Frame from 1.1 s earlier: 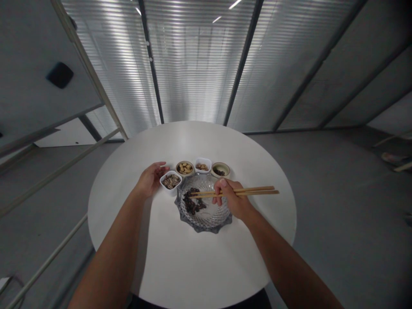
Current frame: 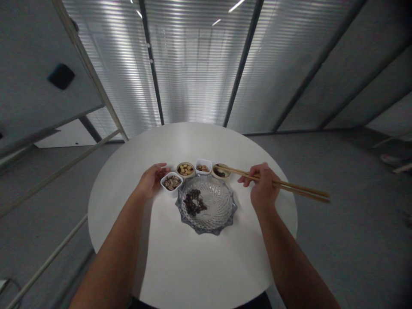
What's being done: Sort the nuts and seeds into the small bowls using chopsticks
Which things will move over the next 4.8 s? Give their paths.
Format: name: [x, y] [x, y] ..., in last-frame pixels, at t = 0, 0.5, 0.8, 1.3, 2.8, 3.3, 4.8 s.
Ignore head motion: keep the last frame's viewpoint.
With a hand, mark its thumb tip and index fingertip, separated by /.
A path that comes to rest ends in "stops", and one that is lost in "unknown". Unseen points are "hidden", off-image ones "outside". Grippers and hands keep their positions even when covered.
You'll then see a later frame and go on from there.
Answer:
pair of wooden chopsticks: [265, 181] [247, 188] [246, 191] [242, 196] [265, 183] [246, 188] [263, 183]
right hand: [267, 163]/[252, 177] [236, 174]/[231, 190] [228, 180]/[227, 194] [222, 185]/[222, 199] [264, 167]/[247, 181] [237, 176]/[235, 194] [257, 169]/[248, 182]

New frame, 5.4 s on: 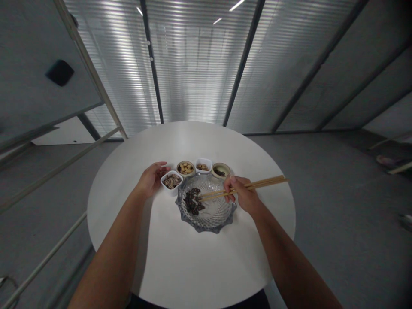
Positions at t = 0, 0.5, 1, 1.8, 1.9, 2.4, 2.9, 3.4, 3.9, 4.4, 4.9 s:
pair of wooden chopsticks: [243, 188] [244, 187] [272, 179] [242, 188] [241, 188] [240, 190] [241, 191] [264, 183] [258, 183] [240, 192] [242, 192]
right hand: [231, 177]/[228, 193] [235, 174]/[229, 192] [276, 164]/[258, 175] [231, 174]/[226, 190] [229, 175]/[225, 191] [225, 178]/[224, 193] [225, 180]/[226, 195] [259, 167]/[249, 181] [250, 168]/[242, 182] [224, 180]/[224, 194] [226, 179]/[225, 194]

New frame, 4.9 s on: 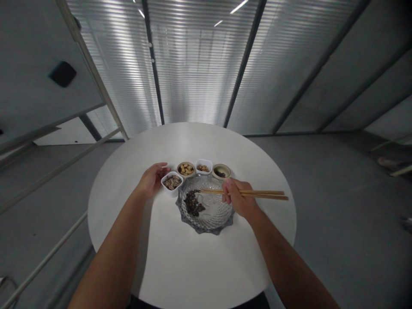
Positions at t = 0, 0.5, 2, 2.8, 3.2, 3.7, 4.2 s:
pair of wooden chopsticks: [243, 193] [241, 193] [240, 196] [243, 196] [267, 188] [247, 193] [236, 196]
small dark raisin: hidden hidden [194, 191] [197, 185] [215, 167] hidden hidden
right hand: [227, 181]/[225, 196] [225, 180]/[224, 195] [224, 183]/[222, 197] [230, 182]/[225, 196] [265, 170]/[251, 182] [231, 179]/[228, 194] [218, 185]/[219, 199]

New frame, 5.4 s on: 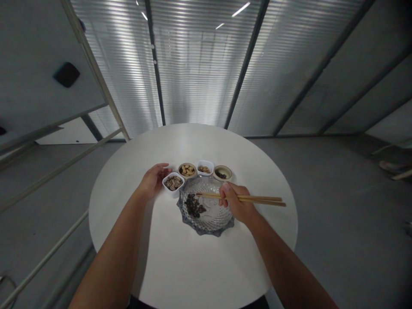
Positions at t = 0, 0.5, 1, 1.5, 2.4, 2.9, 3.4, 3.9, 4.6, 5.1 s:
pair of wooden chopsticks: [239, 198] [246, 194] [238, 197] [244, 196] [246, 192] [243, 194] [243, 195] [268, 182] [257, 188] [242, 198]
right hand: [224, 186]/[223, 200] [235, 180]/[229, 196] [223, 184]/[222, 199] [232, 181]/[228, 197] [233, 180]/[233, 194] [234, 180]/[233, 198] [232, 182]/[230, 201] [276, 165]/[255, 182] [258, 171]/[246, 192] [232, 184]/[229, 203]

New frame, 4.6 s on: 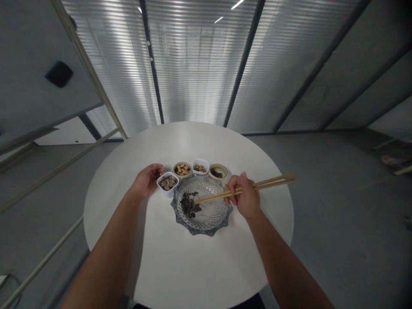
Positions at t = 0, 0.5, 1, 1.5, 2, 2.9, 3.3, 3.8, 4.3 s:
pair of wooden chopsticks: [243, 190] [228, 200] [252, 192] [270, 188] [230, 201] [221, 198] [247, 188] [255, 186] [229, 197]
left hand: [160, 167]/[161, 167] [158, 168]/[159, 167] [159, 168]/[160, 168] [155, 172]/[156, 171] stops
right hand: [243, 172]/[232, 193] [217, 186]/[215, 205] [251, 174]/[236, 192] [277, 171]/[258, 182] [214, 188]/[216, 203] [212, 185]/[208, 202] [254, 171]/[236, 186] [255, 170]/[243, 183] [215, 184]/[214, 199]

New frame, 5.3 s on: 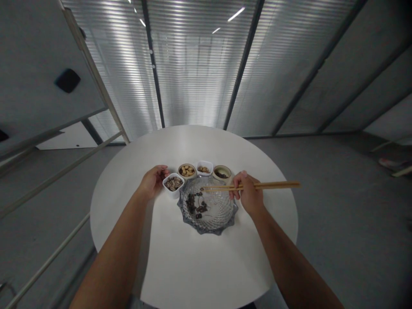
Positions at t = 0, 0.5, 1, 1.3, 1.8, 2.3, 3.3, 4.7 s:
pair of wooden chopsticks: [250, 186] [270, 182] [244, 189] [244, 189] [246, 188] [246, 188] [245, 189] [251, 188]
small dark raisin: hidden hidden [200, 195] [200, 195] [203, 193] [200, 193] [203, 191] [203, 185]
right hand: [243, 172]/[236, 188] [268, 167]/[256, 179] [232, 176]/[229, 191] [232, 176]/[230, 191] [234, 175]/[231, 191] [237, 175]/[232, 190] [232, 177]/[231, 191] [241, 174]/[236, 188]

